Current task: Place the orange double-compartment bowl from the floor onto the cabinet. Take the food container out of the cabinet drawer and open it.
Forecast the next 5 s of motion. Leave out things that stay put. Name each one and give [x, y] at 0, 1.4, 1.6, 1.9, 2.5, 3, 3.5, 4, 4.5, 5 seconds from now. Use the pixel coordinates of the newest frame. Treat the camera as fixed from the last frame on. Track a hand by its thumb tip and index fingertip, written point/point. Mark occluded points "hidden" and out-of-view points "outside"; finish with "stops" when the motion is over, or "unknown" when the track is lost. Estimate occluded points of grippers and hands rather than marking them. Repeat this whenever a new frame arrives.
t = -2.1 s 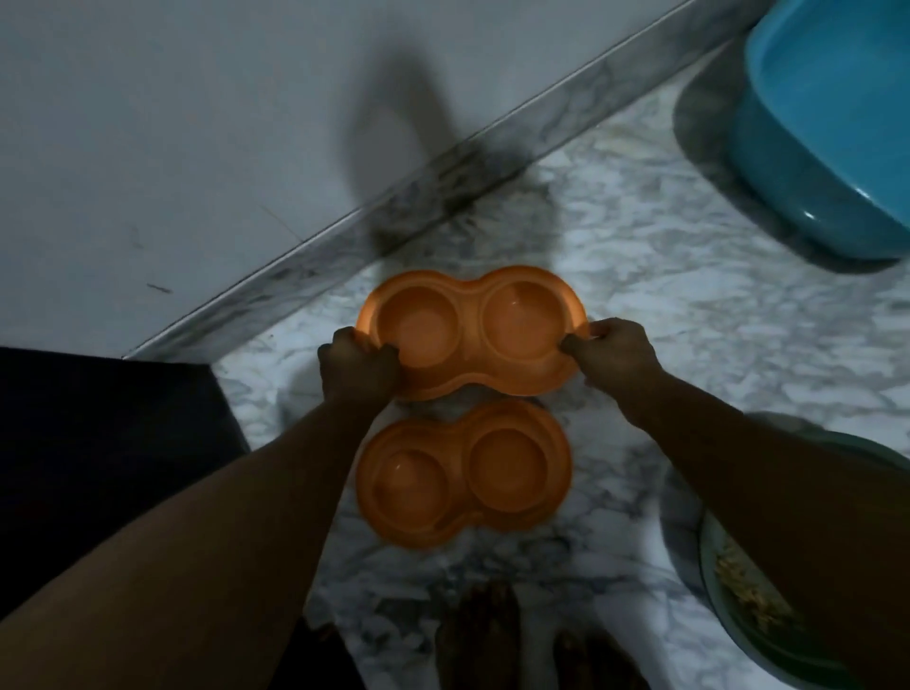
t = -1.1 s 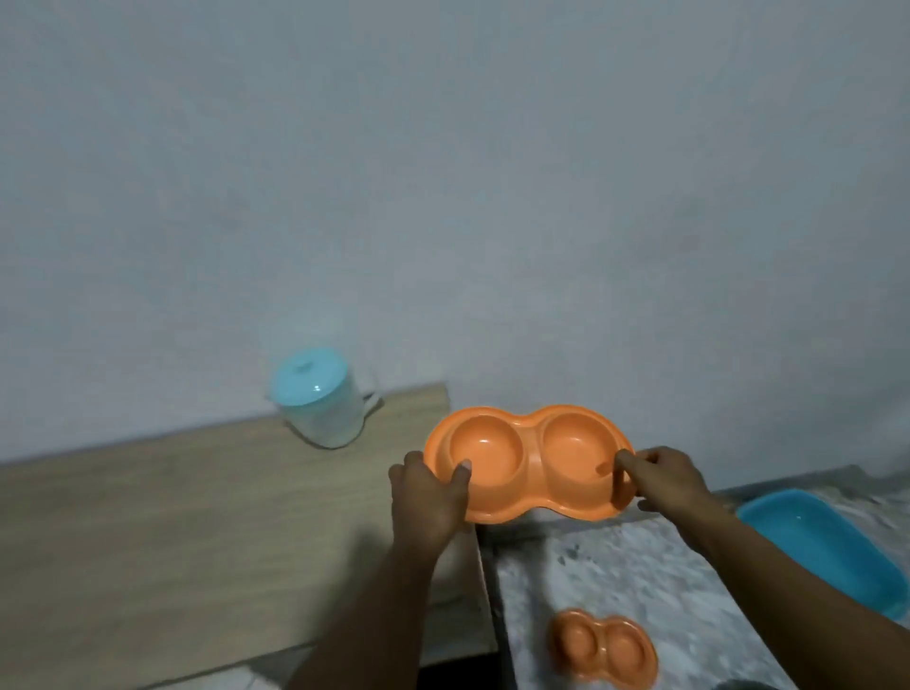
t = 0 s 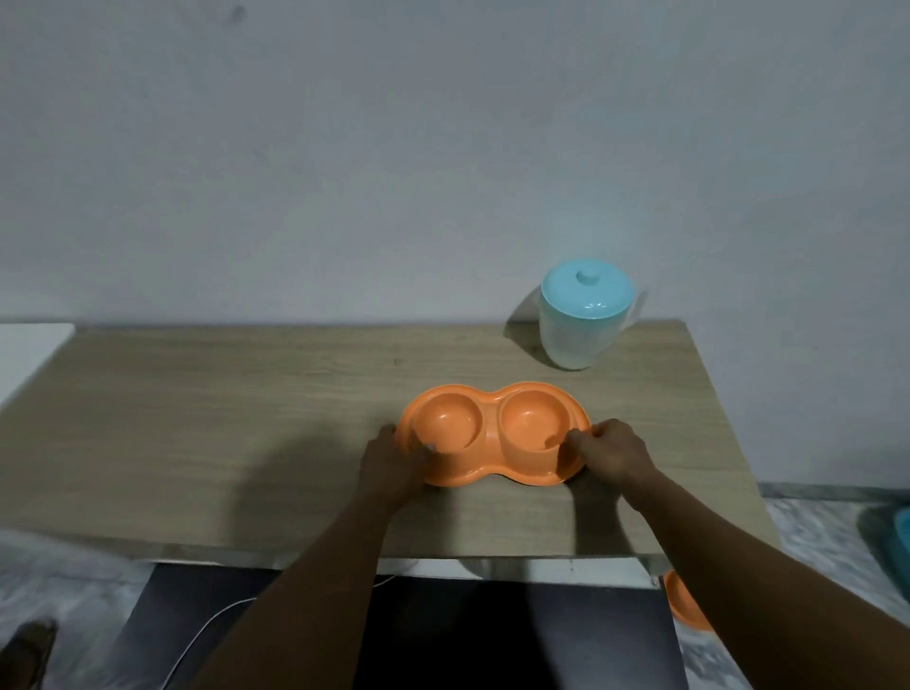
clear plastic food container: hidden [589, 553] [588, 556] [589, 623] outside [338, 535] [290, 480] [287, 470] [297, 468] [300, 469]
clear container lid with blue seal: hidden hidden hidden [614, 670] outside [246, 594] [176, 480] [152, 463] [170, 460] [170, 462]
right hand: [569, 431]/[580, 451] [624, 533]/[621, 527] [620, 536]/[617, 540] [623, 599]/[626, 601] [481, 653]/[487, 670] [392, 485]/[409, 500] [357, 446]/[369, 463] [353, 439]/[376, 452] [343, 420]/[374, 417] [346, 435]/[377, 447]

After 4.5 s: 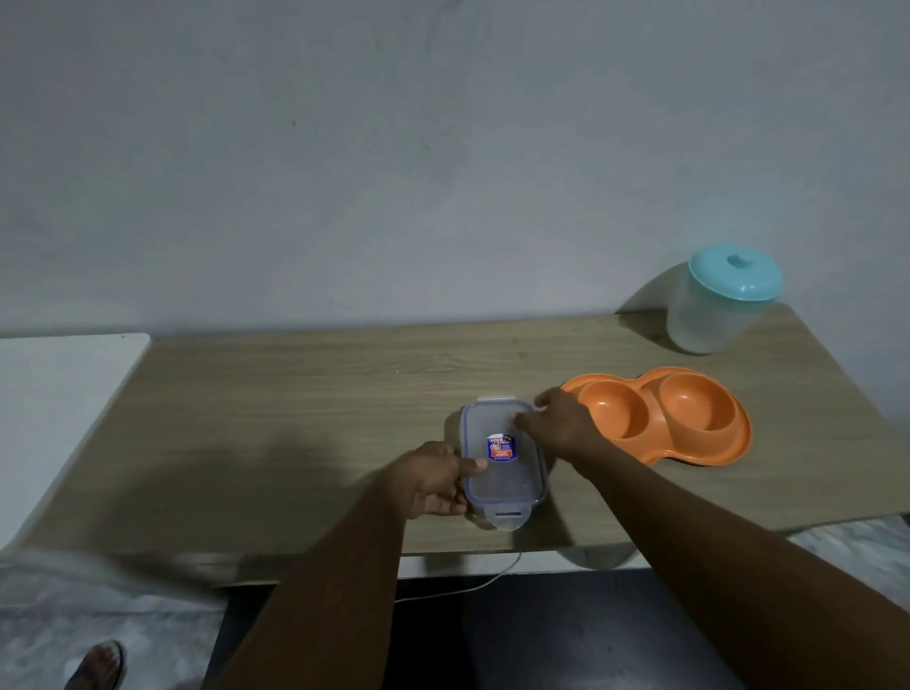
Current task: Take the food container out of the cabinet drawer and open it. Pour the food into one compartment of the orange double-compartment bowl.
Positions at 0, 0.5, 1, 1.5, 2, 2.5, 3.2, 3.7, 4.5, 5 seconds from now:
clear plastic food container: [502, 462] [511, 463] [510, 459] [510, 459] [510, 459] [511, 456] [623, 398] [715, 369] [688, 366] [687, 363]
clear container lid with blue seal: [500, 452] [516, 453] [456, 405] [339, 474] [367, 476] [486, 460] stops
left hand: [488, 465]/[482, 470] [497, 462]/[483, 460] [420, 396]/[416, 386] [343, 443]/[340, 463] [372, 462]/[370, 466] [488, 454]/[477, 455] [581, 363]/[591, 360] [591, 448]/[579, 422] [593, 470]/[568, 423] [593, 469]/[566, 424]
right hand: [515, 413]/[535, 410] [523, 428]/[546, 439] [534, 379]/[515, 377] [433, 439]/[449, 427] [442, 452]/[451, 430] [538, 428]/[544, 409] [656, 368]/[645, 380] [726, 367]/[749, 341] [673, 374]/[718, 325] [673, 371]/[719, 323]

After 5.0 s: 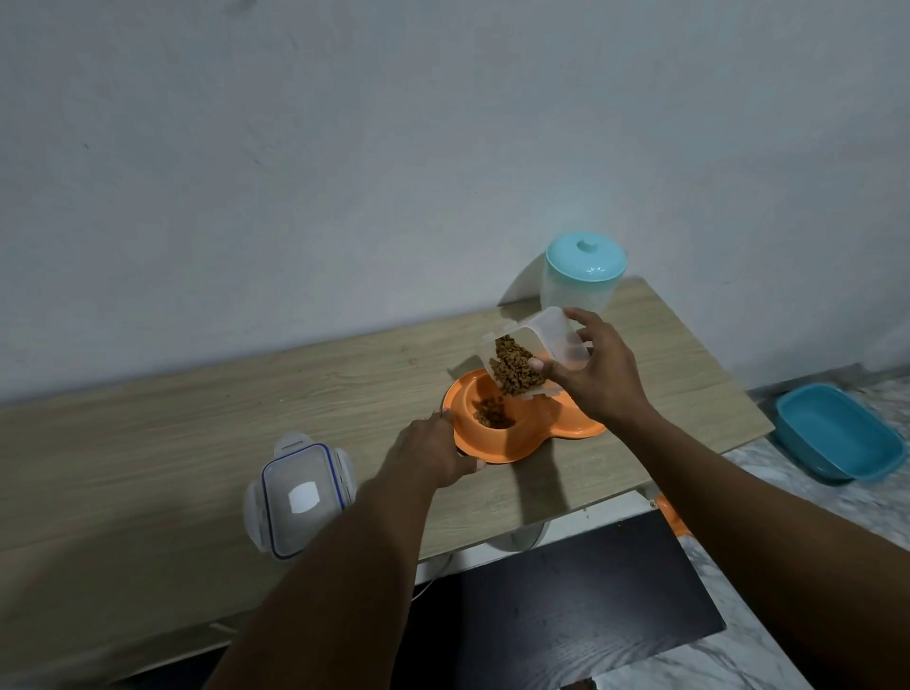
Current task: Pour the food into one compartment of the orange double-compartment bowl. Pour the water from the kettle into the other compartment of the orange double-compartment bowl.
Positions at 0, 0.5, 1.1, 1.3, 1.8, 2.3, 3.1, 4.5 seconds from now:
clear plastic food container: [535, 353] [535, 356] [536, 355] [545, 356] [545, 380] [502, 409] [386, 456] [394, 453]
left hand: [485, 464]/[459, 424] [487, 465]/[462, 425] [486, 466]/[461, 428] [487, 467]/[464, 426] [466, 411]/[461, 400] [468, 383]/[467, 406] [363, 474]/[358, 495] [565, 412]/[515, 370]
right hand: [533, 360]/[568, 308] [532, 361]/[568, 311] [536, 356]/[574, 311] [560, 348]/[593, 321] [588, 368]/[575, 379] [538, 368]/[530, 389] [419, 443]/[407, 433] [621, 233]/[603, 260]

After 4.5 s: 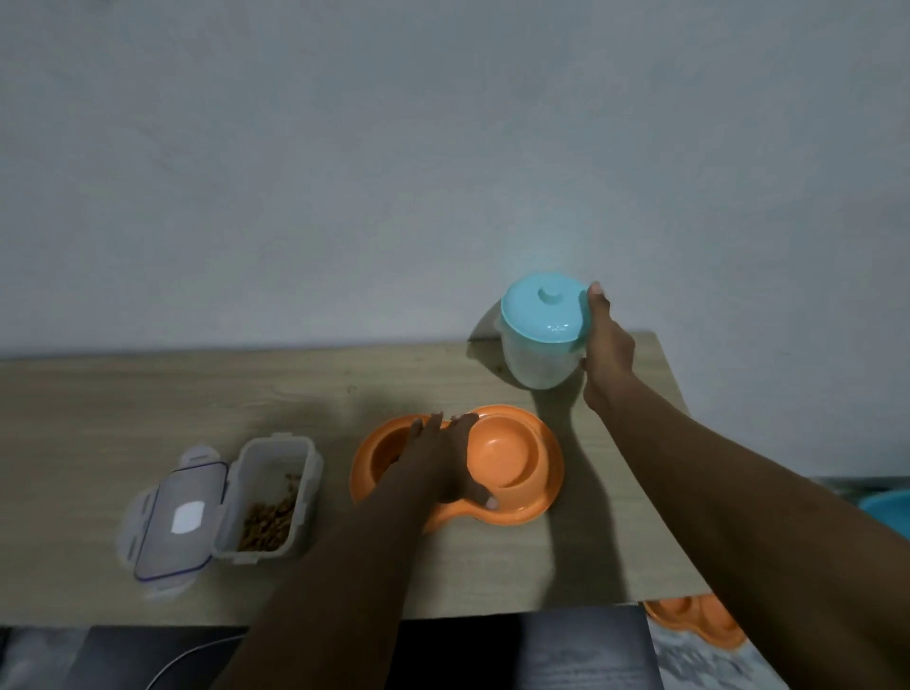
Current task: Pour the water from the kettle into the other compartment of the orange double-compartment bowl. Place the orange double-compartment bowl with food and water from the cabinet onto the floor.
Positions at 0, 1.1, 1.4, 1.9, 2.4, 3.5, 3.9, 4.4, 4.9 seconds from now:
orange double pet bowl: [458, 465] [458, 465] [458, 465] [458, 465] [458, 465] [458, 465] [461, 465] [469, 476] [596, 556]
water pitcher with blue lid: [545, 330] [560, 380] [557, 383] [562, 360] [567, 340] [588, 349] stops
left hand: [484, 491]/[453, 423] [490, 493]/[462, 419] [492, 496]/[468, 414] [495, 497]/[468, 417] [497, 496]/[468, 416] [512, 499]/[474, 409] [395, 456]/[352, 449] [383, 488]/[354, 472] [497, 552]/[475, 550]
right hand: [595, 288]/[582, 313] [566, 346]/[576, 335] [555, 353]/[574, 333] [559, 330]/[579, 304] [566, 307]/[584, 281] [663, 317]/[637, 337] [530, 436]/[551, 437] [547, 449]/[568, 443] [751, 592]/[763, 584]

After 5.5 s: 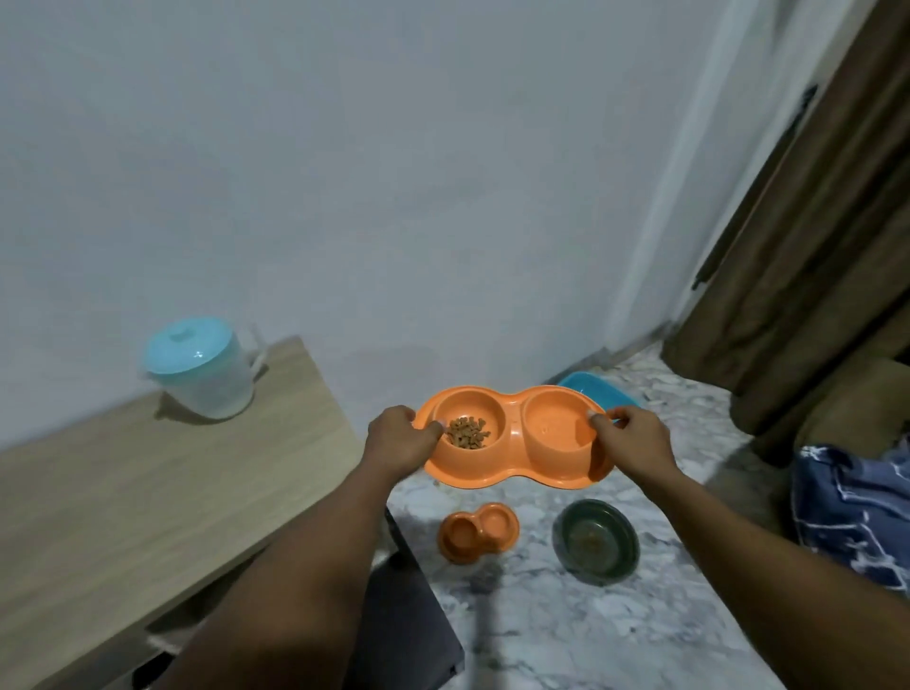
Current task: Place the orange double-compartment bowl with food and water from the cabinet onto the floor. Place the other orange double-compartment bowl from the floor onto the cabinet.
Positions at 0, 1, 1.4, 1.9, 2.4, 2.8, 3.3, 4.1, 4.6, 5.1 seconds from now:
orange double pet bowl: [513, 435] [528, 395] [501, 442] [490, 470] stops
orange double pet bowl: [478, 532] [478, 532] [478, 532] [478, 532] [478, 532] [481, 533] [489, 471] [419, 408] [175, 513] [92, 535]
left hand: [440, 418]/[425, 433] [491, 397]/[482, 404] [474, 444]/[463, 445] [466, 474]/[451, 469] [468, 501]/[449, 499] [453, 534]/[440, 534] [452, 470]/[438, 466] [341, 415]/[314, 423] [63, 550]/[40, 555] [16, 574]/[2, 562]
right hand: [591, 407]/[601, 416] [567, 391]/[574, 395] [530, 438]/[536, 437] [515, 463]/[522, 462] [506, 483]/[514, 484] [500, 514]/[507, 504] [514, 447]/[522, 440] [457, 367]/[461, 363] [249, 443]/[268, 430] [206, 475]/[220, 459]

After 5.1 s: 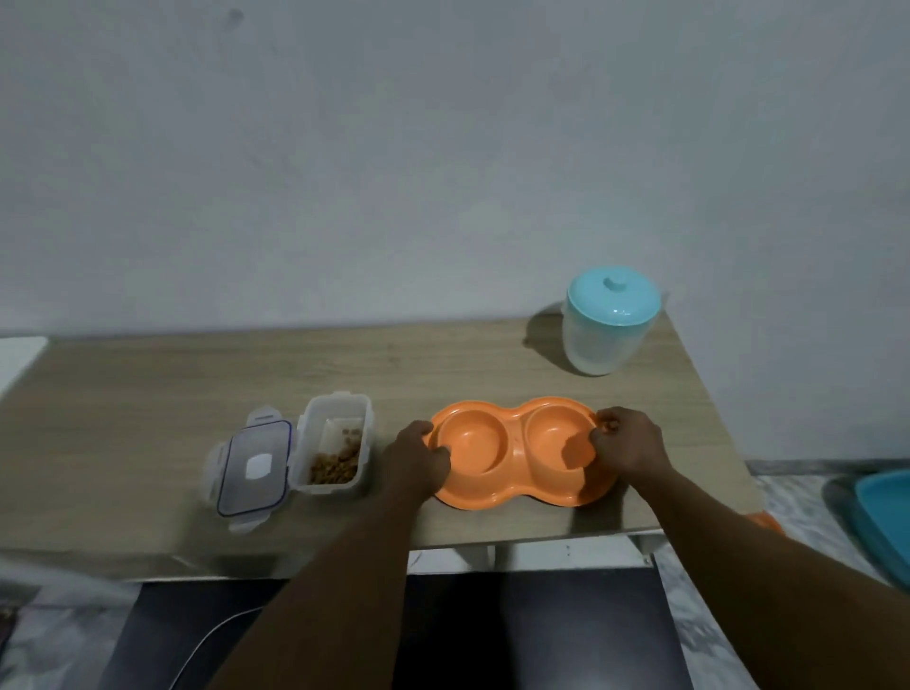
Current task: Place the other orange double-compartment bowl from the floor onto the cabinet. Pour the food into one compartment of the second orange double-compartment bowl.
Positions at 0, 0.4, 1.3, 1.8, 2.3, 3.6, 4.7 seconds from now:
orange double pet bowl: [518, 451] [509, 460] [446, 471] stops
clear plastic food container: [333, 444] [333, 444] [339, 444] [372, 419] [523, 401] [505, 396] [530, 418]
left hand: [445, 446]/[428, 426] [440, 446]/[418, 417] [298, 459]/[293, 447] [307, 412]/[335, 403] [436, 392]/[439, 370] [458, 490]/[456, 417] [448, 481]/[456, 420]
right hand: [593, 435]/[597, 421] [581, 437]/[594, 414] [364, 443]/[373, 440] [395, 380]/[410, 397] [555, 375]/[557, 392] [492, 385]/[544, 356] [574, 405]/[569, 424]

